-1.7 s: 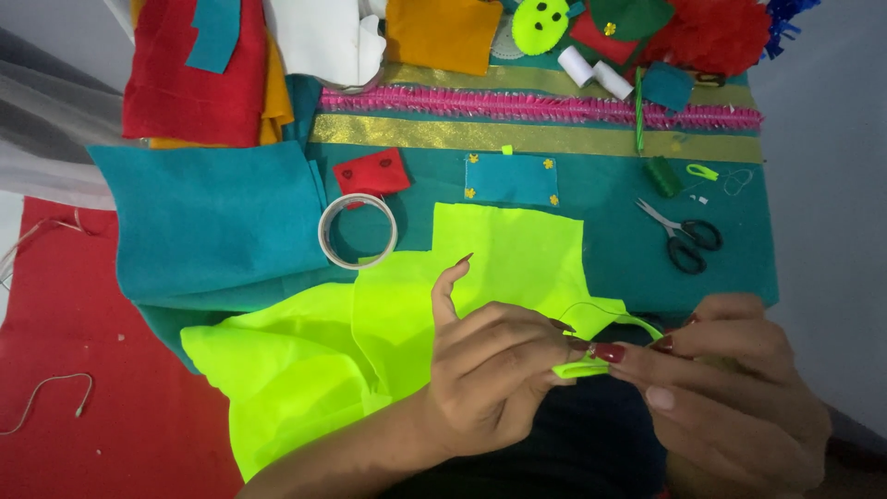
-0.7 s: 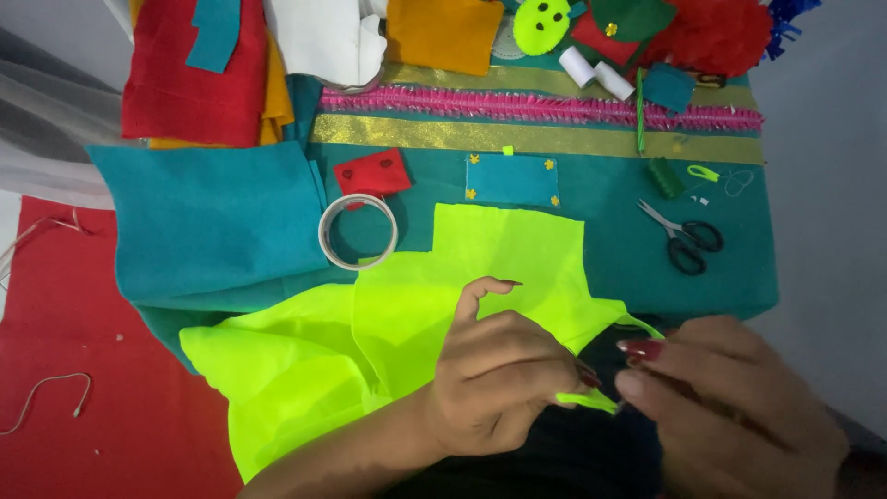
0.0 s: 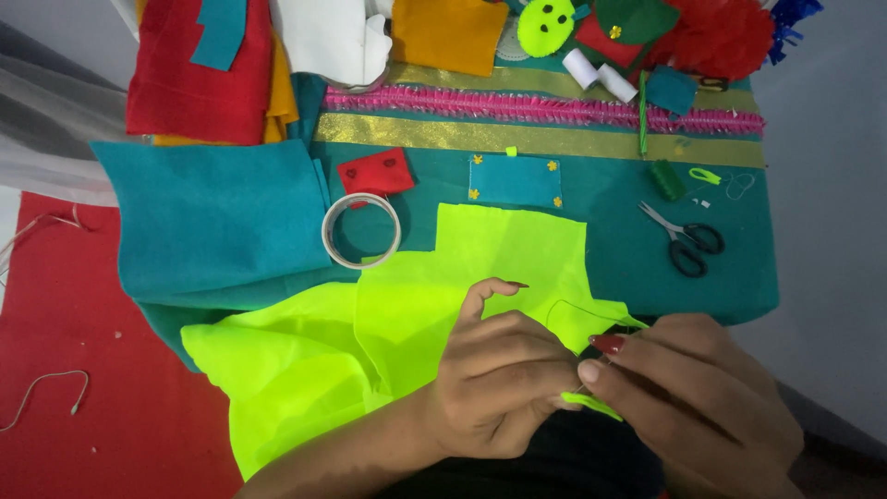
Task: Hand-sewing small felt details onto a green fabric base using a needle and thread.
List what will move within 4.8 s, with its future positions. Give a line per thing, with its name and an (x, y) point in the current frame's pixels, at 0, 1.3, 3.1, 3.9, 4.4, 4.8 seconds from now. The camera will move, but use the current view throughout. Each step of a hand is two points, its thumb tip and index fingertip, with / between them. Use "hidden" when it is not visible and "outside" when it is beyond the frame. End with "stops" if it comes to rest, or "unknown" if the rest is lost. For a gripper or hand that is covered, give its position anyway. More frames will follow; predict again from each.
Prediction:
small neon green felt piece: (592, 403) (585, 375) (551, 293) (563, 287) (570, 361) (575, 362)
sewing needle with dark thread: (581, 380) (569, 354) hidden hidden (581, 378) (579, 367)
left hand: (569, 389)/(581, 384) (562, 367)/(570, 369) (540, 289)/(559, 288) (541, 281)/(565, 275) (545, 336)/(585, 327) (564, 342)/(588, 336)
right hand: (595, 392)/(578, 370) (604, 412)/(564, 332) unknown

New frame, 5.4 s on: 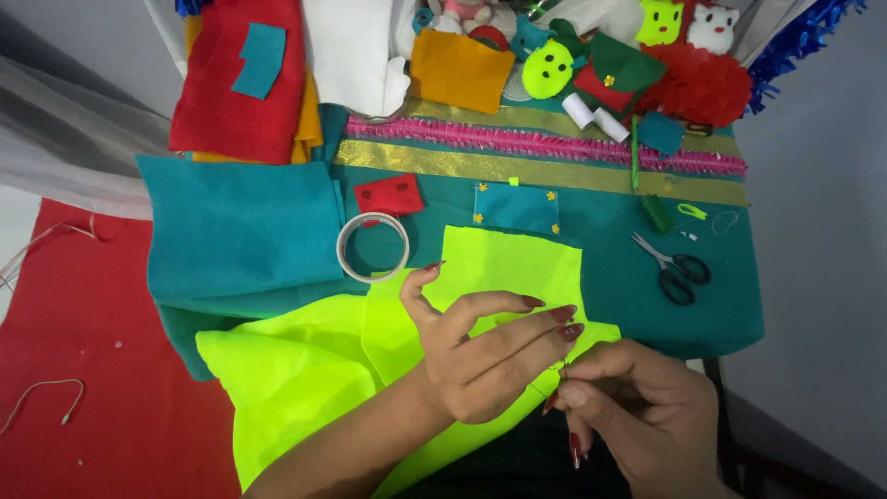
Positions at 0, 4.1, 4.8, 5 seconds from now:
small neon green felt piece: (560, 360) (506, 278) (532, 337) (533, 337)
sewing needle with dark thread: (563, 369) hidden (533, 352) (539, 353)
left hand: (559, 342)/(573, 339) (505, 270)/(522, 265) (523, 315)/(544, 319) (523, 316)/(545, 319)

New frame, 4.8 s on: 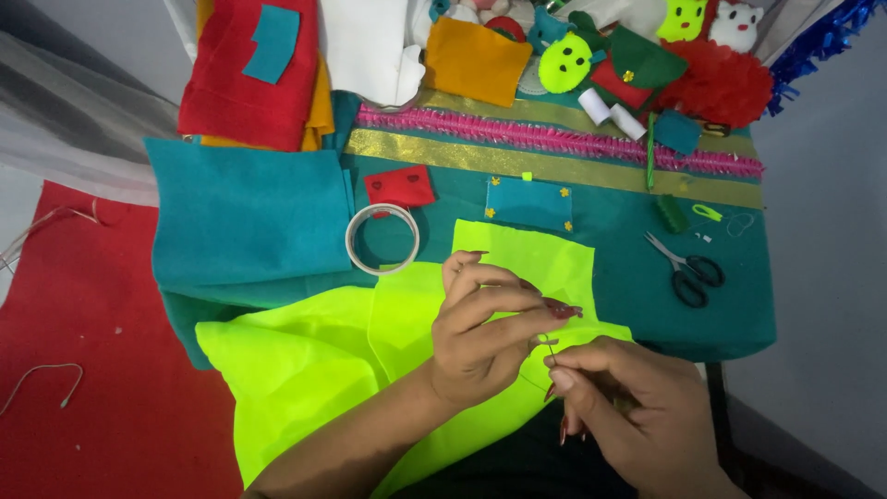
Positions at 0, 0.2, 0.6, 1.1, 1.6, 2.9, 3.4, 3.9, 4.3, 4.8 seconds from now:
small neon green felt piece: (550, 335) (552, 336) (555, 338) (557, 340) (555, 338) (562, 349) (568, 341) (560, 339) (575, 367) (566, 342)
sewing needle with dark thread: (550, 351) (556, 352) (556, 355) (556, 354) (555, 353) (579, 304) hidden hidden hidden hidden
left hand: (541, 313)/(563, 317) (541, 314)/(565, 318) (544, 317)/(568, 320) (547, 321)/(568, 324) (537, 315)/(567, 320) (558, 342)/(568, 337) (560, 332)/(574, 327) (551, 332)/(568, 328) (556, 346)/(579, 350) (553, 337)/(571, 332)
right hand: (558, 375)/(547, 377) (561, 373)/(549, 373) (564, 377)/(553, 382) (563, 374)/(552, 381) (560, 367)/(552, 370) (559, 317)/(548, 312) (634, 272)/(619, 284) (763, 280)/(751, 270) (770, 236)/(752, 235) (674, 230)/(662, 227)

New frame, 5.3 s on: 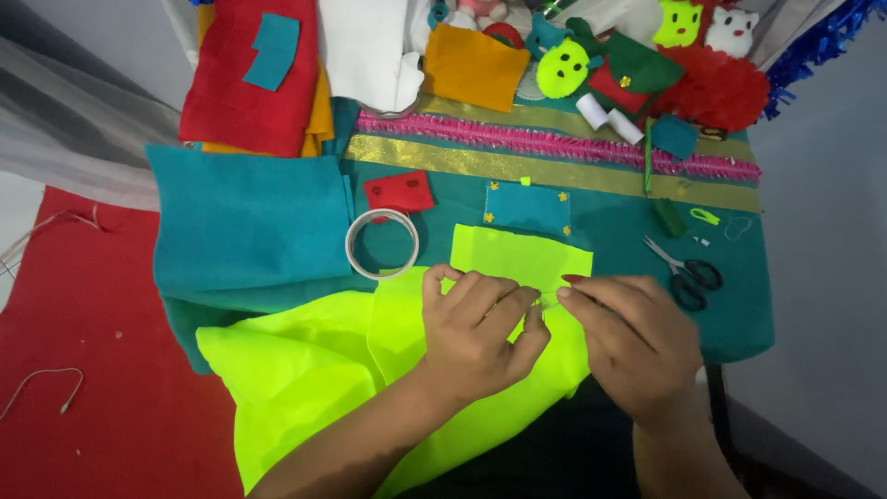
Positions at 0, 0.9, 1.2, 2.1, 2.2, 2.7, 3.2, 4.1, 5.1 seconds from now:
small neon green felt piece: (542, 304) (529, 297) (533, 305) (541, 314) (541, 310) (542, 296) (545, 322) (545, 331) (545, 338)
sewing needle with dark thread: (557, 290) (564, 273) hidden hidden hidden hidden (543, 335) (544, 346) (545, 350)
left hand: (539, 304)/(534, 300) (530, 296)/(527, 292) (532, 307)/(535, 306) (529, 312)/(544, 311) (531, 307)/(548, 304) (529, 301)/(541, 285) (525, 308)/(548, 302) (539, 324)/(553, 315) (537, 322)/(555, 318)
right hand: (572, 305)/(562, 297) (590, 294)/(576, 283) (687, 285)/(679, 267) unknown

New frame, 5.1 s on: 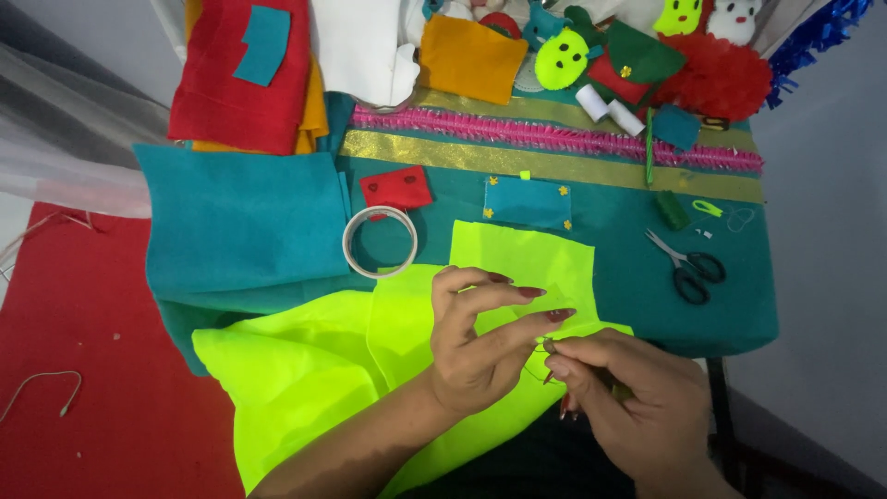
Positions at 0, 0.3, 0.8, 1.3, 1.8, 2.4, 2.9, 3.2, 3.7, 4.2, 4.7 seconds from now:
small neon green felt piece: (549, 337) (549, 337) (550, 333) (565, 352) (558, 337) (531, 308) (526, 360) (527, 365) (537, 346) (529, 319) (534, 316)
sewing needle with dark thread: (549, 349) (546, 350) (549, 341) (559, 323) (623, 291) (597, 291) (725, 254) (732, 248) (718, 264) (564, 299) (556, 312)
left hand: (541, 321)/(559, 316) (540, 320)/(557, 316) (539, 326)/(556, 319) (561, 349)/(572, 336) (550, 331)/(564, 325) (526, 311)/(538, 301) (532, 348)/(544, 355) (530, 359)/(542, 362) (531, 336)/(542, 339) (538, 319)/(539, 313) (540, 311)/(542, 307)
right hand: (556, 362)/(550, 358) (550, 358)/(552, 355) (539, 402)/(597, 363) (568, 327)/(558, 322) (653, 286)/(644, 291) (622, 317)/(603, 311) (722, 258)/(717, 247) (731, 248)/(730, 238) (696, 273)/(697, 266) (580, 318)/(575, 308) (569, 330)/(563, 315)

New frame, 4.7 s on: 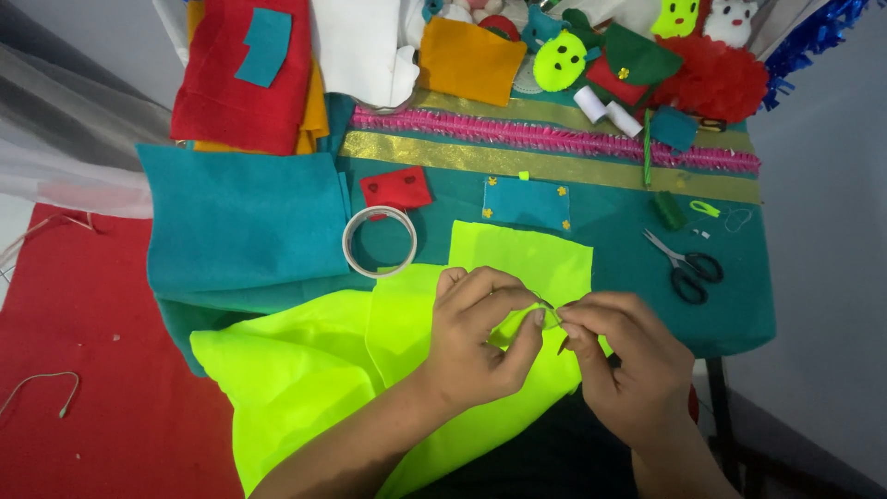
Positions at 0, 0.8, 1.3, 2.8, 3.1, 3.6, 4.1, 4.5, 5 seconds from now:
small neon green felt piece: (532, 316) (524, 310) (523, 313) (528, 298) (532, 285) (547, 317) (547, 324) (548, 327) (550, 330)
sewing needle with dark thread: (554, 312) (582, 287) hidden hidden hidden (541, 355) (547, 340) stops
left hand: (539, 311)/(541, 307) (539, 307)/(539, 308) (538, 312)/(542, 310) (531, 296)/(543, 293) (519, 284)/(537, 278) (535, 320)/(544, 307) (537, 325)/(547, 313) stops
right hand: (568, 330)/(561, 315) (599, 311)/(581, 305) (850, 332)/(813, 296) outside/(848, 337) (764, 341)/(722, 350) (558, 365)/(553, 352) (553, 358)/(546, 352) (556, 365)/(549, 357) (556, 365)/(550, 359)

